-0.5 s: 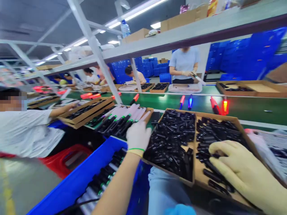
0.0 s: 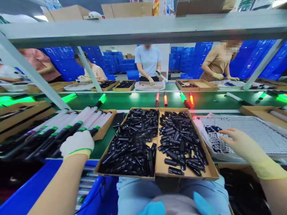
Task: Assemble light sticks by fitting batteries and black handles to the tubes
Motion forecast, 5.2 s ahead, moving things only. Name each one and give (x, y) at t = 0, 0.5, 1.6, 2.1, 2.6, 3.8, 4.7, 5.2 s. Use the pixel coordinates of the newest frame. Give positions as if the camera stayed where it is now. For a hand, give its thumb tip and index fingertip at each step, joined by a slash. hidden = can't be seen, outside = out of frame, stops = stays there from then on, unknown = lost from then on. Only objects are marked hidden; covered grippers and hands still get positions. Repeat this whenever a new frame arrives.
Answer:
light stick with black handle: (124, 129) (154, 125) (181, 140) (179, 143) (175, 140) (177, 142) (172, 143) (172, 144)
right hand: (221, 134)/(220, 134) (210, 130)/(211, 134) (197, 186)/(188, 180) (193, 179)/(185, 174) (187, 180)/(178, 177) (194, 157)/(192, 153) (219, 132)/(216, 133) unknown

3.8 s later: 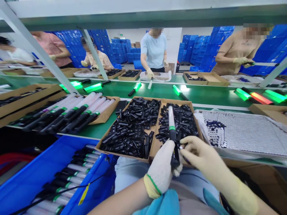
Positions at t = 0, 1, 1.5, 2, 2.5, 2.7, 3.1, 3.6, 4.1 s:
light stick with black handle: (172, 131) (164, 131) (167, 131) (172, 132) (172, 132) (170, 132) (123, 119) (141, 124) (161, 124)
small blue battery: hidden hidden hidden (175, 158) (164, 153) (160, 154) (118, 135) (130, 142) hidden
black battery cover: hidden hidden hidden hidden hidden hidden hidden (147, 138) (149, 145)
left hand: (173, 140)/(178, 148) (164, 138)/(171, 147) (164, 139)/(171, 147) (166, 141)/(174, 149) (160, 142)/(167, 143) (159, 142)/(164, 145) (112, 129)/(121, 126) (126, 133)/(134, 134) (146, 135)/(157, 144)
right hand: (186, 146)/(185, 143) (218, 127)/(215, 128) unknown

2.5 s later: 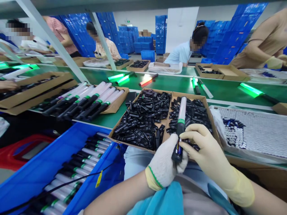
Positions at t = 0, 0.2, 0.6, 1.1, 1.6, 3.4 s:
light stick with black handle: (181, 126) (179, 126) (132, 110) (149, 116) (170, 117) (191, 83)
small blue battery: (180, 148) (175, 148) (131, 125) (143, 133) hidden hidden
black battery cover: hidden hidden hidden (159, 131) (163, 138) hidden
left hand: (174, 135)/(180, 138) (172, 135)/(177, 139) (125, 119)/(134, 116) (139, 123)/(147, 125) (159, 127)/(171, 137) (126, 116)/(130, 114)
right hand: (182, 141)/(180, 140) (181, 147)/(175, 144) (160, 131)/(160, 130) (161, 124)/(162, 126) (167, 127)/(163, 127) (195, 95)/(194, 97)

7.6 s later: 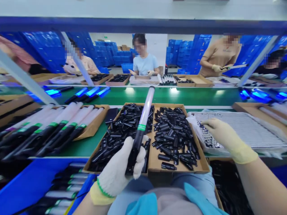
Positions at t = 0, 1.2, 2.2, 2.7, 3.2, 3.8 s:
light stick with black handle: (141, 128) (169, 131) (164, 130) (162, 135) stops
left hand: (135, 138)/(147, 139) (167, 139)/(177, 140) (163, 137)/(171, 138) (160, 138)/(168, 141) unknown
right hand: (202, 125)/(197, 126) (179, 158)/(175, 157) (199, 129)/(193, 128) (200, 126)/(198, 127) (168, 154)/(169, 159) (181, 159)/(172, 149)

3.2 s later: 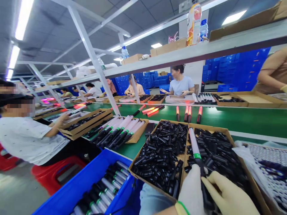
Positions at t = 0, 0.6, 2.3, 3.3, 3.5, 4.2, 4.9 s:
light stick with black handle: (203, 152) (210, 151) (165, 152) (133, 146) (140, 148) (159, 143) (203, 113)
small blue battery: hidden hidden (181, 180) (154, 166) (160, 171) hidden hidden
right hand: (205, 181)/(206, 188) (223, 194)/(210, 176) (185, 176)/(179, 172) (177, 170)/(177, 168) (177, 160)/(176, 161) (180, 184)/(174, 170) (206, 121)/(209, 122)

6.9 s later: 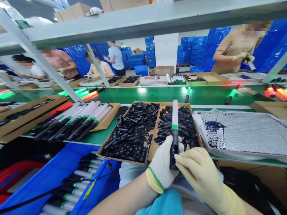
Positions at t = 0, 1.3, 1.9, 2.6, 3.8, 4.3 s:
light stick with black handle: (175, 130) (166, 126) (169, 130) (166, 131) (166, 133) (157, 131)
small blue battery: hidden hidden hidden hidden (169, 154) (160, 152)
left hand: (171, 137)/(181, 140) (166, 134)/(172, 136) (169, 136)/(175, 137) (165, 137)/(172, 138) (164, 139)/(172, 139) (156, 138)/(164, 139)
right hand: (179, 162)/(174, 159) (211, 126)/(207, 127) (181, 138)/(182, 142) (217, 126)/(215, 127) (172, 150)/(169, 147) (184, 139)/(177, 132)

